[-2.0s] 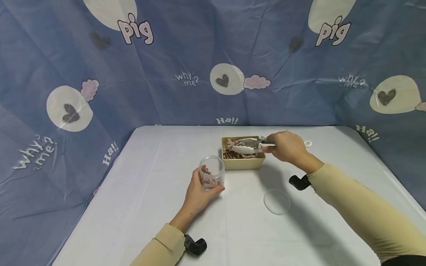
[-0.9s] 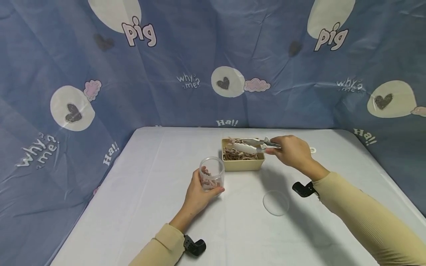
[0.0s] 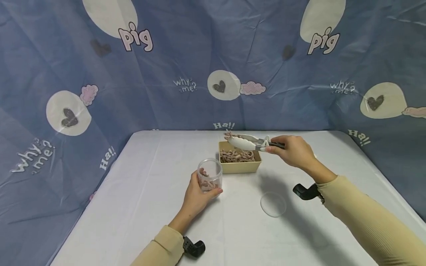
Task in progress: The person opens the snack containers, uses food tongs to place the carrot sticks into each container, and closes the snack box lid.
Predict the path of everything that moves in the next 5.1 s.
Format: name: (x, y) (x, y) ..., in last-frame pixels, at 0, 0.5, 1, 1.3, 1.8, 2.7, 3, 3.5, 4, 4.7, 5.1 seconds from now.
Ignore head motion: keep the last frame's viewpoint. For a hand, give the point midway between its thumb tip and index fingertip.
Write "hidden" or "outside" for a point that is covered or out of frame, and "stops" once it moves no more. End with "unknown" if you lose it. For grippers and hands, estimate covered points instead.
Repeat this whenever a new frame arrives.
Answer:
white-tipped metal food tongs: (258, 144) (254, 145) (244, 154) (241, 158) (240, 163) (241, 163) (242, 162) (257, 147) (251, 149) (242, 150) (241, 151)
bunch of pinkish-brown snack sticks: (229, 136) (220, 137) (207, 148) (203, 154) (204, 162) (205, 171) hidden hidden hidden hidden hidden
right hand: (263, 145) (259, 147) (251, 154) (247, 158) (246, 163) (245, 162) (246, 161) (258, 148) (254, 153) (245, 155) (243, 155)

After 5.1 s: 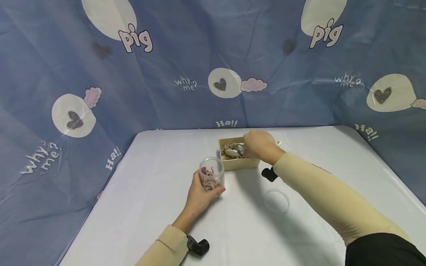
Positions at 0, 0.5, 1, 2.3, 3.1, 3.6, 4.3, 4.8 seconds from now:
white-tipped metal food tongs: (242, 149) (254, 145) (256, 146) (255, 149) (241, 161) (241, 160) (255, 139) (259, 135)
bunch of pinkish-brown snack sticks: (226, 149) (230, 142) (232, 140) (225, 141) (211, 160) hidden hidden hidden
right hand: (244, 153) (254, 151) (258, 150) (260, 154) (247, 164) (245, 164) (257, 143) (261, 136)

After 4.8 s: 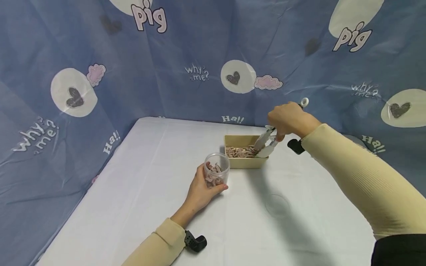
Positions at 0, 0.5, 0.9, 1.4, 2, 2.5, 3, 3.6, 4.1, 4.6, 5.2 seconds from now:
white-tipped metal food tongs: (272, 136) (266, 148) (269, 149) (272, 149) (275, 148) (277, 148) (274, 147) (264, 156) (258, 160) (256, 160) (255, 156)
bunch of pinkish-brown snack sticks: hidden (236, 149) (238, 147) (241, 143) (244, 139) (243, 137) (235, 138) (220, 149) (216, 161) (218, 164) hidden
single curved pinkish snack stick: hidden hidden hidden hidden hidden hidden hidden hidden hidden (229, 176) (236, 191)
right hand: (274, 138) (266, 150) (270, 152) (275, 151) (279, 150) (281, 149) (279, 149) (270, 157) (264, 163) (261, 162) (259, 157)

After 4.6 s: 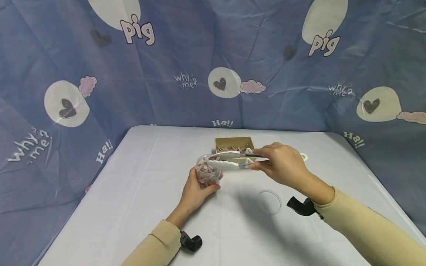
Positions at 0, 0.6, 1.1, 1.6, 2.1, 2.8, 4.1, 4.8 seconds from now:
white-tipped metal food tongs: (242, 158) (241, 154) (252, 144) (250, 146) (245, 146) (244, 149) (247, 149) (251, 148)
bunch of pinkish-brown snack sticks: hidden hidden hidden hidden (222, 150) (223, 152) (224, 146) (226, 141)
single curved pinkish snack stick: (220, 176) (227, 191) stops
right hand: (247, 159) (245, 154) (253, 146) (250, 147) (248, 150) (248, 154) (250, 154) (254, 153)

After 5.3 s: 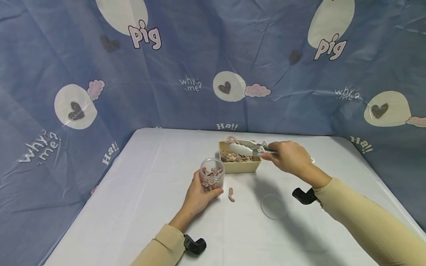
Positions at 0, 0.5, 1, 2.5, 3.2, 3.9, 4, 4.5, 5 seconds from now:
white-tipped metal food tongs: (256, 149) (254, 149) (251, 153) (243, 163) (254, 149) (246, 149) (245, 149) (243, 153) (249, 154)
bunch of pinkish-brown snack sticks: (231, 141) (226, 140) (221, 144) (210, 163) hidden hidden hidden hidden hidden
right hand: (260, 155) (260, 156) (257, 159) (247, 166) (258, 157) (249, 152) (247, 152) (244, 156) (253, 160)

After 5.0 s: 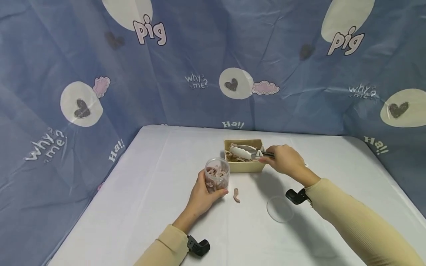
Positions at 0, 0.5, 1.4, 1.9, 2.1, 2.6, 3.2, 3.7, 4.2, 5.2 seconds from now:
white-tipped metal food tongs: (256, 154) (260, 152) (261, 148) (252, 153) (250, 157) (248, 164) (246, 165) (256, 159) (292, 163) (325, 183)
bunch of pinkish-brown snack sticks: (232, 147) (237, 145) (231, 140) (220, 147) (218, 152) (215, 162) hidden hidden hidden hidden
right hand: (259, 160) (264, 158) (264, 156) (257, 158) (256, 162) (252, 167) (252, 167) (258, 162) (292, 170) (324, 192)

